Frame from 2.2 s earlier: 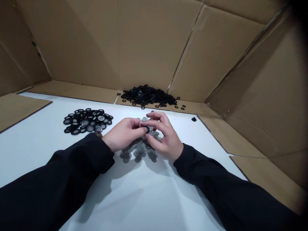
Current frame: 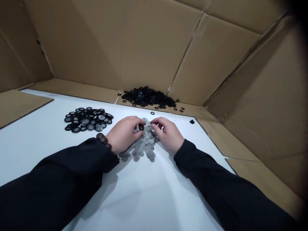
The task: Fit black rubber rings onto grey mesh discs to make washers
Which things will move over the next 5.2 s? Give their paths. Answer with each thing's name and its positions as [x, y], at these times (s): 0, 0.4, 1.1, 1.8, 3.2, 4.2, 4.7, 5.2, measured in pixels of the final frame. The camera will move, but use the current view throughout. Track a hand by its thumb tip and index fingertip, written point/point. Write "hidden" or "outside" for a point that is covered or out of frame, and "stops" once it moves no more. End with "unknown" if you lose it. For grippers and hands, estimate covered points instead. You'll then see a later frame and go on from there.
black rubber ring: [141, 127] [141, 127] [140, 126] [145, 128] [145, 128] [146, 124] [146, 128] [148, 127]
grey mesh disc: hidden hidden [147, 130] [146, 128] [145, 128] [146, 124] [146, 128] [148, 127]
left hand: [144, 131]/[147, 127] [143, 130]/[146, 127] [143, 129]/[145, 124] [148, 132]/[148, 128] [149, 130]/[147, 132] [150, 124]/[147, 126] [149, 128]/[147, 132] [153, 128]/[149, 131]
right hand: [151, 126]/[150, 126] [151, 129]/[147, 129] [148, 130]/[148, 133] [147, 128]/[148, 127] [147, 130]/[149, 130] [148, 124]/[148, 126] [148, 126]/[150, 132] [150, 123]/[151, 130]

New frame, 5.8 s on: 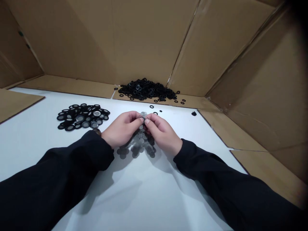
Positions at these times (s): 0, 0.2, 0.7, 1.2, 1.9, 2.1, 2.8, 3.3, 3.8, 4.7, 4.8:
left hand: [148, 119]/[145, 125] [148, 121]/[145, 127] [147, 120]/[144, 125] [147, 118]/[144, 121] [147, 122]/[145, 124] [148, 124]/[146, 125] [146, 123]/[145, 126] [146, 122]/[144, 124] [144, 122]/[143, 124] [146, 126]/[145, 129] [146, 127]/[146, 129]
right hand: [145, 120]/[146, 126] [146, 119]/[146, 125] [144, 120]/[146, 128] [146, 121]/[145, 123] [147, 123]/[149, 128] [146, 123]/[148, 127] [146, 122]/[147, 126] [146, 122]/[147, 125] [145, 124]/[147, 128] [146, 129]/[141, 121] [146, 130]/[139, 121]

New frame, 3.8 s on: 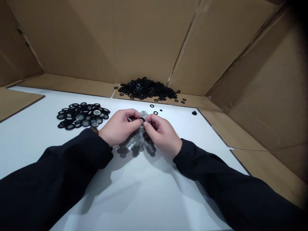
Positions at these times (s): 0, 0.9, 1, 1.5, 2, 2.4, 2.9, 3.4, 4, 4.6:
black rubber ring: [142, 121] [144, 124] [144, 125] [143, 125] [136, 126] [131, 124] hidden hidden hidden hidden
grey mesh disc: [142, 121] [144, 124] [144, 125] [143, 125] [136, 126] [131, 124] hidden hidden hidden hidden
black rubber ring: hidden hidden hidden hidden hidden hidden hidden [160, 98] [146, 117] [141, 120]
left hand: [145, 121]/[144, 123] [146, 126]/[145, 129] [146, 126]/[146, 129] [145, 127]/[144, 129] [140, 126]/[138, 128] [134, 125]/[130, 127] [105, 102]/[110, 102] [97, 103]/[97, 107] [143, 123]/[146, 115] [141, 123]/[145, 117]
right hand: [145, 123]/[147, 127] [146, 129]/[141, 120] [146, 130]/[139, 120] [145, 131]/[136, 121] [141, 131]/[129, 119] [135, 130]/[129, 120] [165, 98]/[164, 95] [160, 96]/[159, 97] [151, 116]/[146, 118] [147, 127]/[145, 122]

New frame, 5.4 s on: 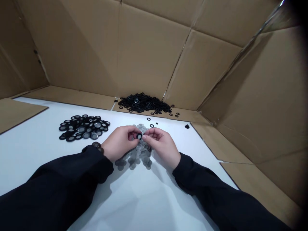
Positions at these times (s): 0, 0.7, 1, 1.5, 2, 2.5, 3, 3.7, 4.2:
left hand: [141, 140]/[142, 136] [146, 138]/[145, 138] [147, 138]/[144, 138] [148, 138]/[146, 142] [148, 137]/[147, 141] [148, 138]/[147, 141] [148, 136]/[145, 139] [148, 134]/[147, 138] [149, 137]/[146, 141]

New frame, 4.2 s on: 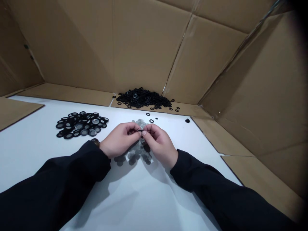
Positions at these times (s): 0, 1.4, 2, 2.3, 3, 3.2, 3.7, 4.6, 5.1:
black rubber ring: [141, 132] [140, 130] [142, 133] [141, 132] [142, 134] [141, 135] [142, 134] [143, 137] [134, 134]
grey mesh disc: [141, 133] [140, 131] [142, 133] [141, 132] [142, 134] [141, 136] [142, 135] [143, 137] [134, 134]
left hand: [146, 132]/[143, 136] [144, 130]/[142, 133] [144, 132]/[144, 135] [144, 133]/[143, 134] [143, 134]/[142, 135] [142, 136]/[142, 138] [143, 134]/[143, 137] [144, 138]/[144, 142] [134, 133]/[135, 136]
right hand: [143, 131]/[143, 134] [144, 131]/[143, 134] [145, 134]/[146, 138] [144, 135]/[144, 136] [145, 136]/[145, 138] [145, 135]/[145, 137] [145, 136]/[146, 138] [144, 143]/[136, 133] [141, 142]/[133, 126]

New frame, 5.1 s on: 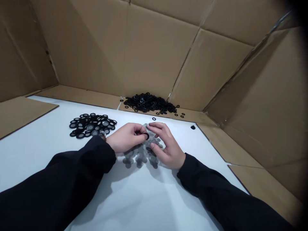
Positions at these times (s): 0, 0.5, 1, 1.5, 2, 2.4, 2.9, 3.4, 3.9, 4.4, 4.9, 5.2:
black rubber ring: hidden hidden hidden hidden hidden hidden [153, 114] [161, 129] [153, 135] [148, 134] stops
left hand: [147, 135]/[146, 138] [109, 120]/[107, 120] [117, 121]/[115, 118] [117, 119]/[112, 109] [139, 154]/[141, 131] [138, 147]/[141, 134] [142, 139]/[145, 134] [145, 136]/[146, 133] [153, 134]/[152, 134] [152, 133]/[148, 134] stops
right hand: [152, 144]/[147, 129] [151, 139]/[149, 126] [153, 138]/[150, 127] [157, 127]/[155, 117] [148, 109]/[148, 102] [147, 110]/[146, 108] [154, 117]/[153, 115] [165, 131]/[161, 127] [156, 136]/[157, 134] [151, 147]/[150, 141] [154, 141]/[151, 138] [156, 141]/[151, 140]

